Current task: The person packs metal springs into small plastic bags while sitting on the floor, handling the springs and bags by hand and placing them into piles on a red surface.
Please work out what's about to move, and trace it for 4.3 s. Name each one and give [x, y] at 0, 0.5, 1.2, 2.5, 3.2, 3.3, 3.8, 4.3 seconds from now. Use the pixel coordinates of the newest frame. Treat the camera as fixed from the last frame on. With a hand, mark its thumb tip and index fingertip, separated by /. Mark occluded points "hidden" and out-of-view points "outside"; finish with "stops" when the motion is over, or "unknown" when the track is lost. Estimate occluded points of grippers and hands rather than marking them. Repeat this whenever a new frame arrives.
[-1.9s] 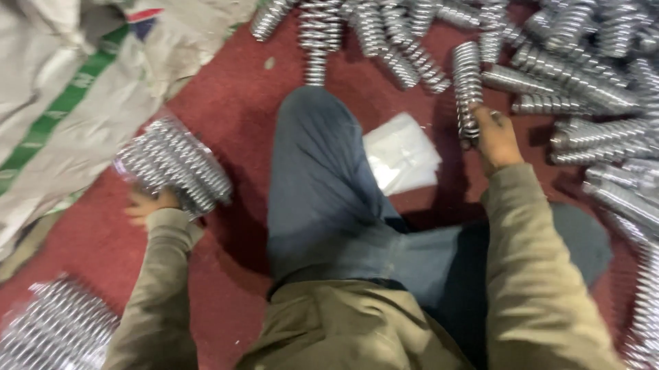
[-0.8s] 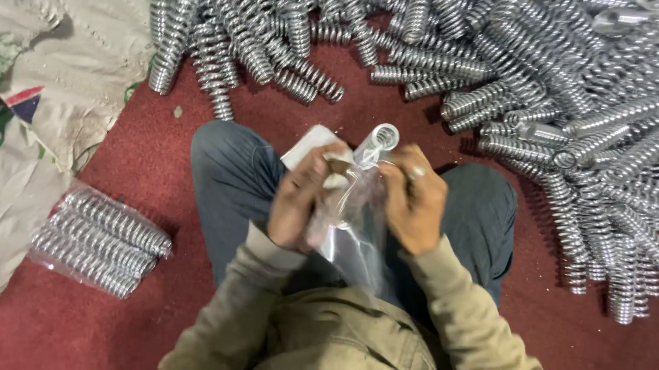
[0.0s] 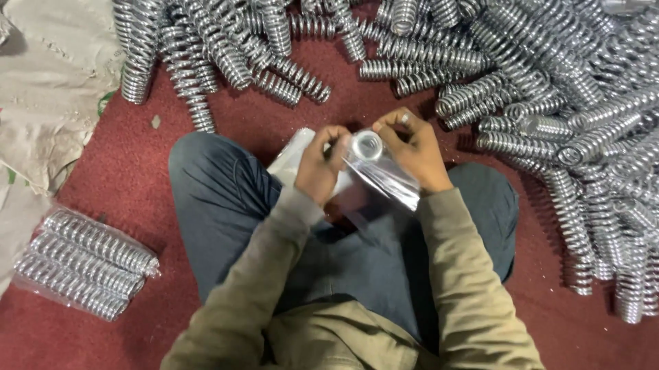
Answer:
chrome coil spring: [362, 150] [362, 150] [362, 185] [381, 231] [358, 217] [305, 213] [111, 212] [109, 224]
chrome coil spring: [471, 94] [471, 94] [471, 94] [471, 94] [471, 94] [471, 94] [471, 94] [453, 83]
clear plastic bag: [377, 185] [380, 185] [362, 188] [382, 235] [358, 218] [304, 214] [111, 212] [109, 223]
left hand: [348, 137]/[351, 137] [343, 152]/[349, 159] [354, 139]/[356, 146] [398, 258]/[400, 226] [344, 237]/[316, 198] [312, 233]/[281, 190] [149, 220]/[113, 180] [169, 245]/[135, 232]
right hand: [373, 126]/[373, 127] [373, 131]/[368, 134] [349, 178]/[354, 155] [381, 264]/[388, 236] [394, 238]/[377, 214] [331, 261]/[324, 228] [356, 234]/[353, 204] [415, 76]/[431, 46]

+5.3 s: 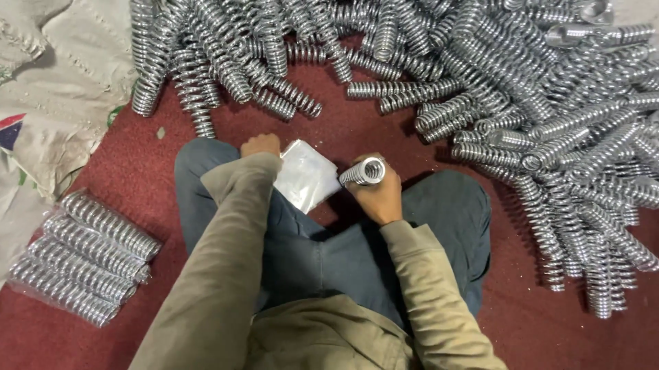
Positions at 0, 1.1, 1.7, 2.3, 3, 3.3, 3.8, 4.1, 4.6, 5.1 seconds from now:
chrome coil spring: [362, 173] [384, 175] [384, 175] [364, 178] [351, 165] [359, 192] [335, 201] [133, 166] [117, 203] [120, 205]
chrome coil spring: [295, 96] [295, 96] [295, 96] [295, 96] [295, 96] [295, 96] [295, 96] [295, 96] [295, 96] [343, 118]
clear plastic bag: [305, 175] [413, 250] [381, 218] [357, 177] [352, 163] [359, 194] [335, 203] [132, 167] [117, 204] [120, 205]
left hand: [276, 155]/[273, 154] [402, 225]/[406, 220] [348, 174]/[356, 185] [339, 185]/[334, 179] [353, 210]/[338, 175] [385, 202]/[380, 182] [352, 214]/[353, 202] [187, 200]/[156, 169] [168, 230]/[149, 205] [289, 160]/[276, 147]
right hand: [349, 184]/[354, 162] [419, 203]/[422, 209] [387, 172]/[389, 185] [365, 186]/[375, 185] [354, 217]/[354, 176] [359, 213]/[361, 215] [356, 205]/[359, 173] [345, 235]/[343, 217] [314, 117]/[330, 94] [333, 119]/[359, 109]

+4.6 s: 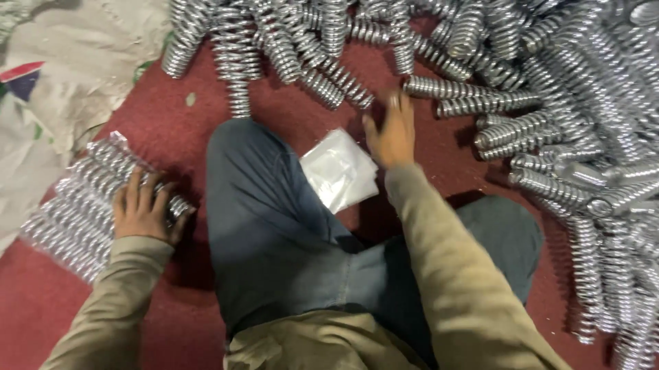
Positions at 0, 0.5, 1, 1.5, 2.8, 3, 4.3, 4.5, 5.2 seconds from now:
chrome coil spring: [348, 84] [407, 130] [422, 184] [417, 199] [430, 188] [430, 188] [435, 267] [422, 254] [159, 162]
clear plastic bag: hidden [345, 171] [333, 120] [404, 231] [425, 259] [404, 207] [440, 270] [425, 256] [159, 162]
left hand: [191, 213]/[174, 184] [328, 156]/[316, 138] [317, 109]/[308, 109] [388, 203]/[381, 200] [424, 180]/[425, 185] [397, 172]/[392, 168] [455, 260]/[449, 268] [433, 271]/[451, 233] [195, 213]/[192, 177]
right hand: [367, 117]/[390, 93] [399, 132]/[427, 123] [423, 167]/[443, 168] [441, 172]/[438, 173] [466, 189]/[458, 190] [426, 182]/[421, 180] [460, 267]/[478, 249] [445, 256]/[443, 223] [383, 241]/[385, 220]

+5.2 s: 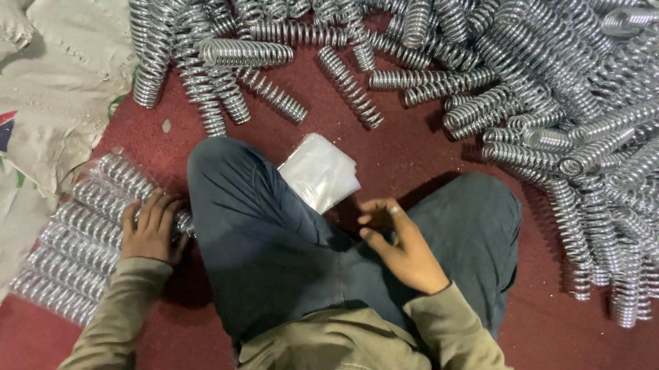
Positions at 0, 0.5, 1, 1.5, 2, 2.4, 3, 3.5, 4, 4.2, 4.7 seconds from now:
chrome coil spring: [142, 190] [129, 186] [138, 196] stops
chrome coil spring: [350, 87] [353, 91] [387, 186] [395, 190] [395, 190] [395, 190] [395, 190] [397, 196] [393, 207] [386, 218] [359, 223]
clear plastic bag: [142, 190] [129, 186] [138, 196] stops
clear plastic bag: hidden hidden [326, 172] [385, 232] [425, 290] [389, 293] [394, 213] [390, 188] [392, 205] [386, 216] [358, 222]
left hand: [185, 235]/[177, 200] [185, 192]/[185, 190] [302, 160]/[296, 147] [381, 192]/[399, 186] [388, 258]/[389, 263] [366, 256]/[382, 261] [370, 174]/[369, 178] [377, 210]/[377, 183] [390, 235]/[384, 192] [401, 211]/[404, 203] [360, 227]/[374, 209]
right hand: [365, 231]/[363, 210] [366, 131]/[375, 103] [379, 181]/[402, 169] [411, 202]/[419, 190] [450, 236]/[446, 242] [417, 251]/[415, 260] [401, 174]/[406, 174] [392, 213]/[395, 195] [401, 202]/[398, 195] [398, 239]/[388, 235] [387, 236]/[396, 219]

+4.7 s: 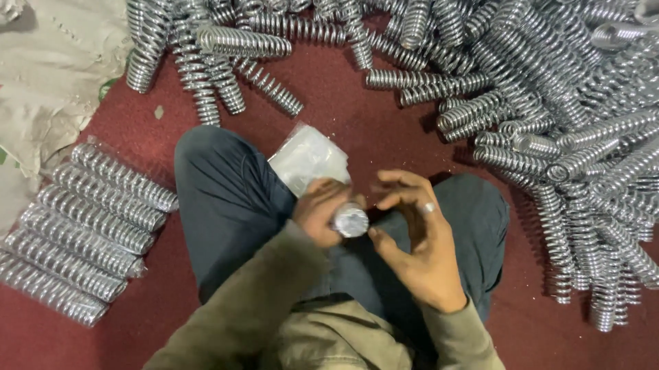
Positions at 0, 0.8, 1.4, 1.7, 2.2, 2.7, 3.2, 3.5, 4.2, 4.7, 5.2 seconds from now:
chrome coil spring: [345, 215] [127, 158] [130, 162] stops
chrome coil spring: [441, 90] [440, 89] [445, 88] [477, 72] [387, 186] [395, 187] [395, 187] [395, 187] [385, 183] [383, 186] [380, 222]
clear plastic bag: [345, 215] [127, 158] stops
clear plastic bag: hidden hidden hidden [313, 167] [313, 166] [398, 234] [394, 308] [397, 267] [381, 158] [387, 188] [381, 223]
left hand: [347, 221]/[361, 203] [180, 185]/[163, 159] [234, 147]/[223, 132] [277, 144]/[270, 141] [279, 140]/[277, 137] [395, 214]/[389, 206] [407, 257]/[414, 252] [377, 174]/[386, 185] [363, 202]/[360, 163] [385, 237]/[358, 183] [404, 241]/[414, 233]
right hand: [372, 227]/[382, 210] [402, 120]/[412, 80] [407, 107]/[402, 83] [484, 70]/[519, 52] [390, 193]/[415, 173] [408, 210]/[414, 197] [453, 236]/[449, 242] [415, 186]/[415, 187] [391, 197]/[388, 171] [386, 206]/[374, 201] [403, 235]/[399, 206]

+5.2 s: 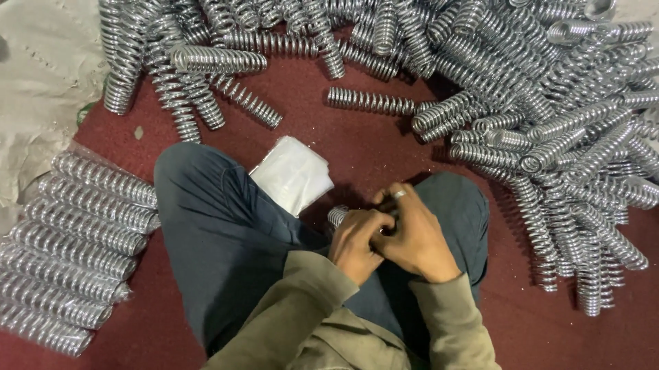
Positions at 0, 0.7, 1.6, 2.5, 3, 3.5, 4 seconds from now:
chrome coil spring: [355, 221] [86, 182] [111, 160] [121, 163] stops
chrome coil spring: [372, 102] [372, 102] [351, 108] [373, 193] stops
clear plastic bag: [355, 221] [85, 181] [110, 159] [121, 163] stops
clear plastic bag: hidden hidden hidden [299, 173] [359, 201] [382, 301] [370, 227]
left hand: [384, 239]/[392, 230] [116, 186]/[41, 167] [165, 201]/[151, 162] [263, 150]/[262, 148] [367, 174]/[364, 171] [385, 255]/[389, 256] [348, 178]/[344, 174]
right hand: [381, 232]/[375, 205] [286, 271]/[268, 246] [362, 130]/[376, 108] [352, 191]/[377, 176] [384, 169]/[388, 165] [418, 229]/[415, 239] [372, 179]/[372, 177]

